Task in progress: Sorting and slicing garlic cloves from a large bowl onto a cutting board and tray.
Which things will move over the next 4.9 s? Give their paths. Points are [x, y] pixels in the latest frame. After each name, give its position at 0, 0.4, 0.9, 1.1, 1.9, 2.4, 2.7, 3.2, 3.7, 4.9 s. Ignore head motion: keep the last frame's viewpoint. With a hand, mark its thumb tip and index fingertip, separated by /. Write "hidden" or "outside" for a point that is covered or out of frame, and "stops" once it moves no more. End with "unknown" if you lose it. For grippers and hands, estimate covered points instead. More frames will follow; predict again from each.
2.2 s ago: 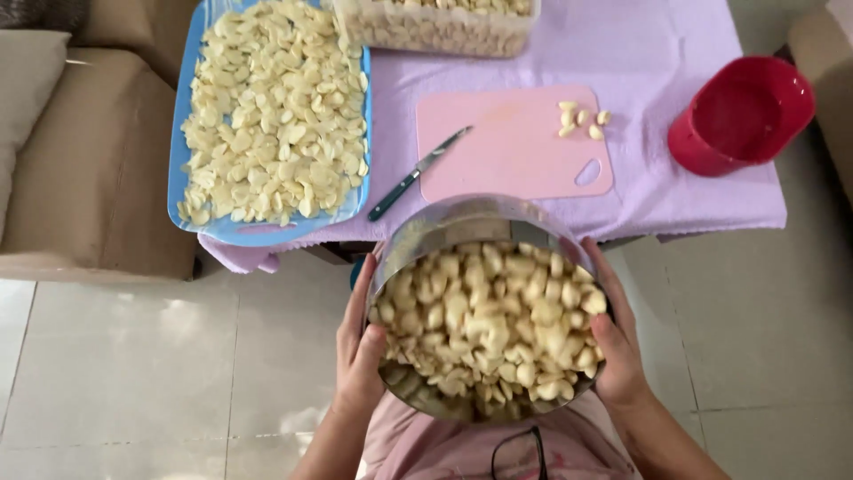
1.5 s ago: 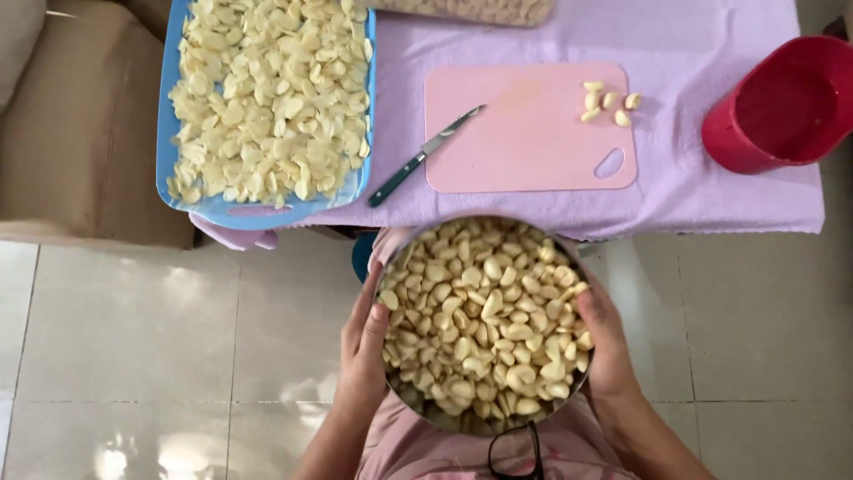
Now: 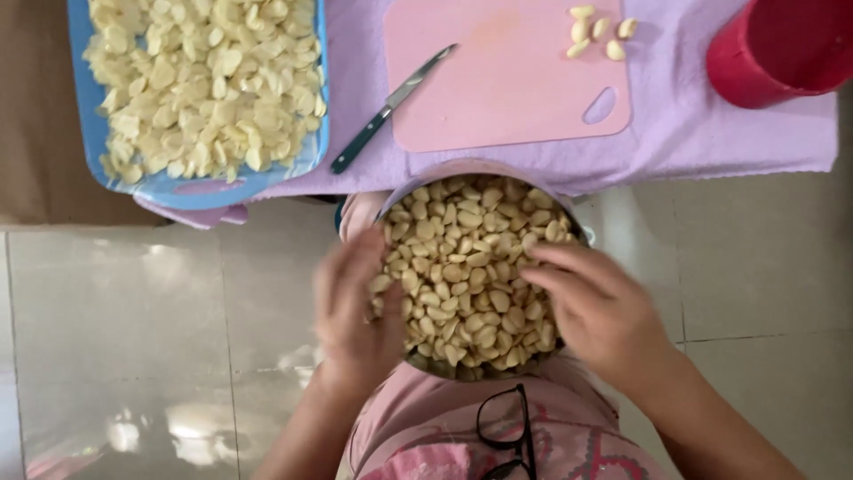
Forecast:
peeled garlic clove: hidden hidden [642, 244] [634, 232] [619, 238] [554, 247] [542, 251] [533, 246] [525, 249] [594, 35]
peeled garlic clove: hidden hidden hidden hidden [543, 244] [514, 245] [518, 239] [517, 232] [567, 267] [581, 40]
left hand: [399, 277]/[375, 240] [463, 244]/[482, 216] [454, 265]/[499, 244] [502, 222]/[522, 215] [546, 252]/[552, 228] [526, 257]/[523, 229] [517, 252]/[512, 225] [528, 260]/[521, 218] [519, 248]/[518, 230] [414, 269]/[420, 262]
right hand: [551, 280]/[528, 268] [527, 287]/[516, 272] [636, 247]/[631, 234] [646, 233]/[639, 218] [632, 242]/[624, 214] [555, 257]/[562, 234] [534, 262]/[550, 246] [538, 252]/[534, 225] [520, 254]/[525, 227] [586, 52]/[587, 25]

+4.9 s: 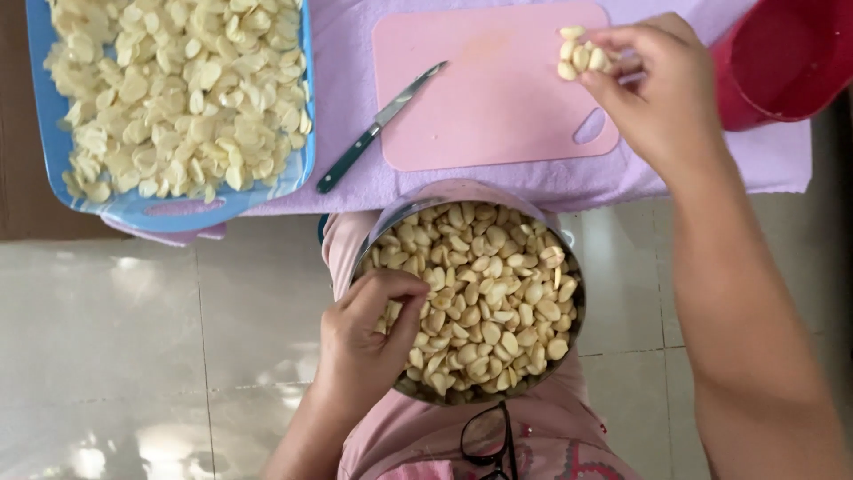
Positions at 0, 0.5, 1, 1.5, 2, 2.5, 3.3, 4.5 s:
small garlic scrap: hidden hidden hidden hidden hidden hidden [500, 272] [849, 50]
left hand: [416, 297]/[423, 292] [391, 309]/[388, 298] [409, 334]/[414, 276] [485, 367]/[520, 343] [388, 309]/[397, 259] [466, 245]/[457, 229] [473, 346]/[487, 332] [441, 341]/[466, 327]
right hand: [587, 75]/[589, 49] [511, 300]/[482, 246] [484, 339]/[456, 289] [448, 239]/[447, 218] [465, 358]/[435, 315] [513, 345]/[484, 299] [516, 279]/[486, 242] outside

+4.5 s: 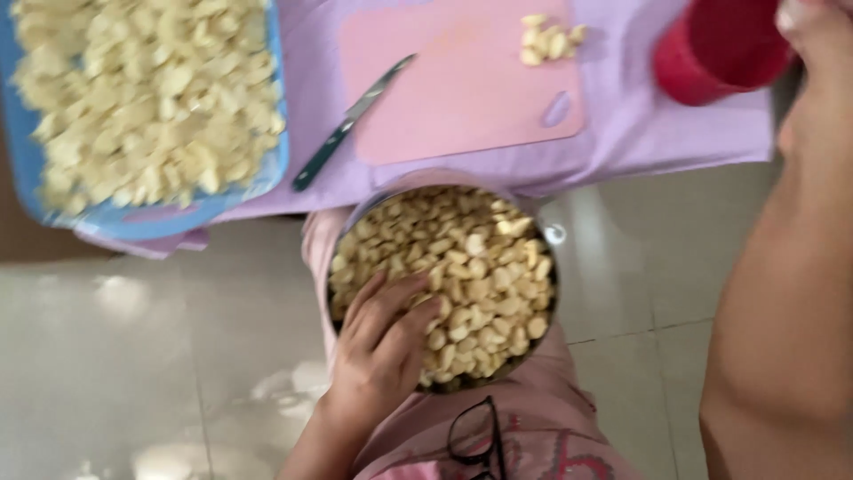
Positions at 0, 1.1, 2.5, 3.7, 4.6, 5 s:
peeled garlic clove: hidden [478, 249] [590, 6] [551, 19] hidden hidden
left hand: [412, 322]/[437, 307] [473, 253]/[470, 243] [408, 280]/[395, 289] [393, 295]/[390, 291] [461, 273]/[489, 273] [486, 283]/[480, 268]
right hand: [803, 0]/[796, 26] [557, 204]/[552, 178] [586, 8]/outside [559, 41]/[554, 22] [541, 297]/[532, 277] [498, 273]/[494, 254]

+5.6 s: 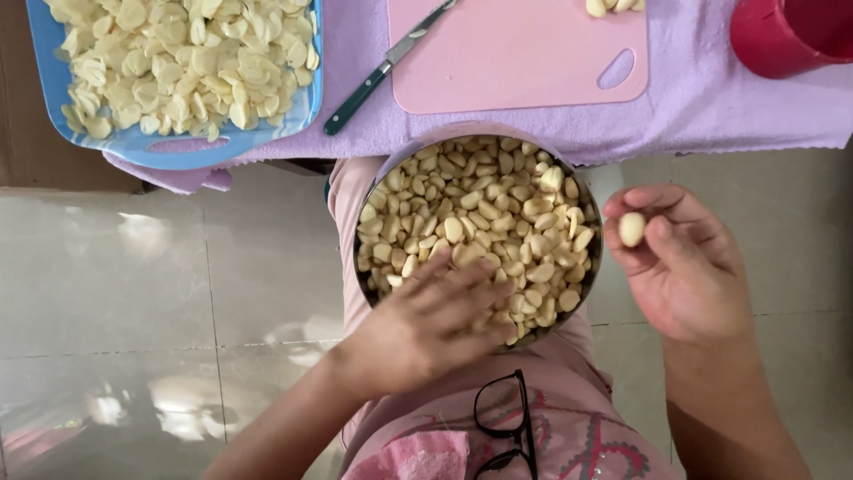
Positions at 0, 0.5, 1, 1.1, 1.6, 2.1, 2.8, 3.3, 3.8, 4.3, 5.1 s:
peeled garlic clove: [632, 228] [644, 221] [655, 205] [657, 207] [650, 206] [643, 206] [643, 202] [644, 209] [646, 211] stops
left hand: [478, 325]/[513, 315] [484, 226]/[524, 228] [444, 213]/[455, 205] [451, 243]/[473, 227] [461, 220]/[468, 206] [554, 311]/[574, 275] [515, 215]/[529, 196] [516, 263]/[530, 258] [479, 210]/[508, 203] [518, 257]/[522, 237] [505, 216]/[516, 203]
right hand: [653, 224]/[631, 204] [660, 219]/[646, 200] [668, 207]/[662, 186] [669, 207]/[664, 186] [660, 207]/[656, 188] [656, 206]/[649, 188] [654, 202]/[649, 184] [654, 208]/[649, 191] [664, 208]/[649, 194] [663, 208]/[640, 194] [667, 207]/[648, 194]

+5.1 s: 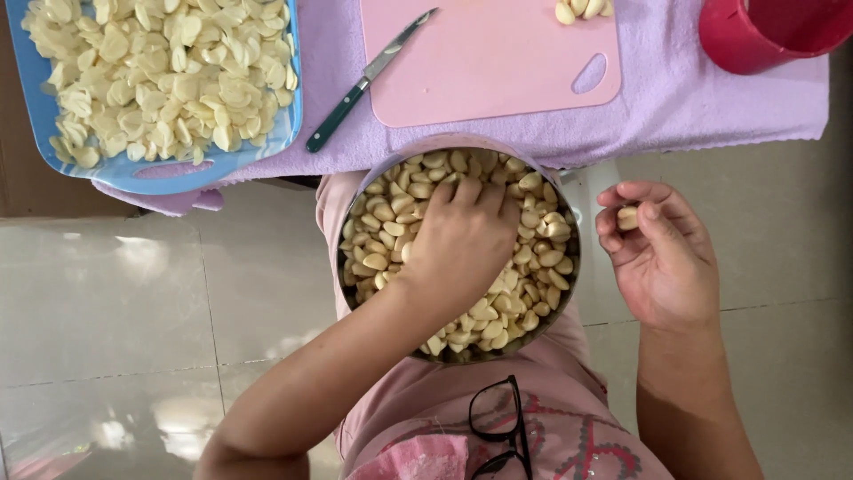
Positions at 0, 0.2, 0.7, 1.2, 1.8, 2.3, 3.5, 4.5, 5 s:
metal bowl of garlic: [458, 249] [458, 249] [458, 249] [458, 249] [458, 249] [458, 249] [460, 256] [460, 277] [465, 277]
peeled garlic clove: [628, 217] [628, 217] [593, 242] [578, 244] outside hidden hidden hidden hidden
left hand: [488, 224]/[499, 211] [482, 218]/[502, 206] [561, 248]/[586, 218] [556, 268]/[569, 251] [423, 258]/[433, 248] [407, 269]/[393, 233] [353, 265]/[364, 235] [360, 240]/[338, 191] [343, 278]/[346, 229]
right hand: [644, 208]/[625, 195] [642, 211]/[623, 197] [608, 239]/[574, 212] [555, 260]/[544, 219] outside outside [559, 204]/[545, 156] [567, 249]/[559, 191] [551, 227]/[532, 176]

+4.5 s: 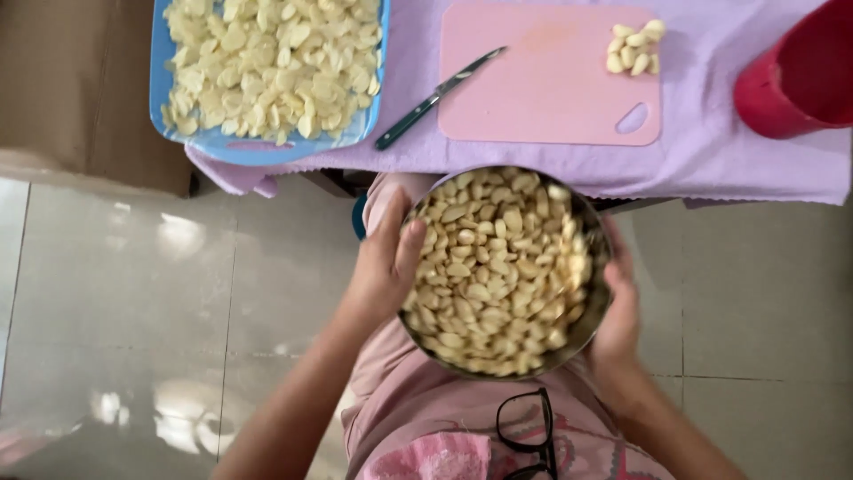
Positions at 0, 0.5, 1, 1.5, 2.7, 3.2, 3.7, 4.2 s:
metal bowl of garlic: [504, 272] [506, 275] [502, 293] [495, 290] [518, 232] [502, 224] [499, 236] [499, 236]
left hand: [421, 223]/[405, 182] [398, 256]/[402, 218] [393, 269]/[390, 220] [388, 241]/[390, 197] [383, 224]/[392, 163] [391, 186]/[400, 153] [448, 230]/[456, 204] [552, 231]/[562, 191]
right hand: [607, 259]/[602, 211] [595, 237]/[578, 196] [584, 264]/[580, 197] [585, 249]/[583, 200] [625, 237]/[646, 161] [591, 212]/[602, 163] [520, 247]/[505, 233] [584, 218]/[598, 195]

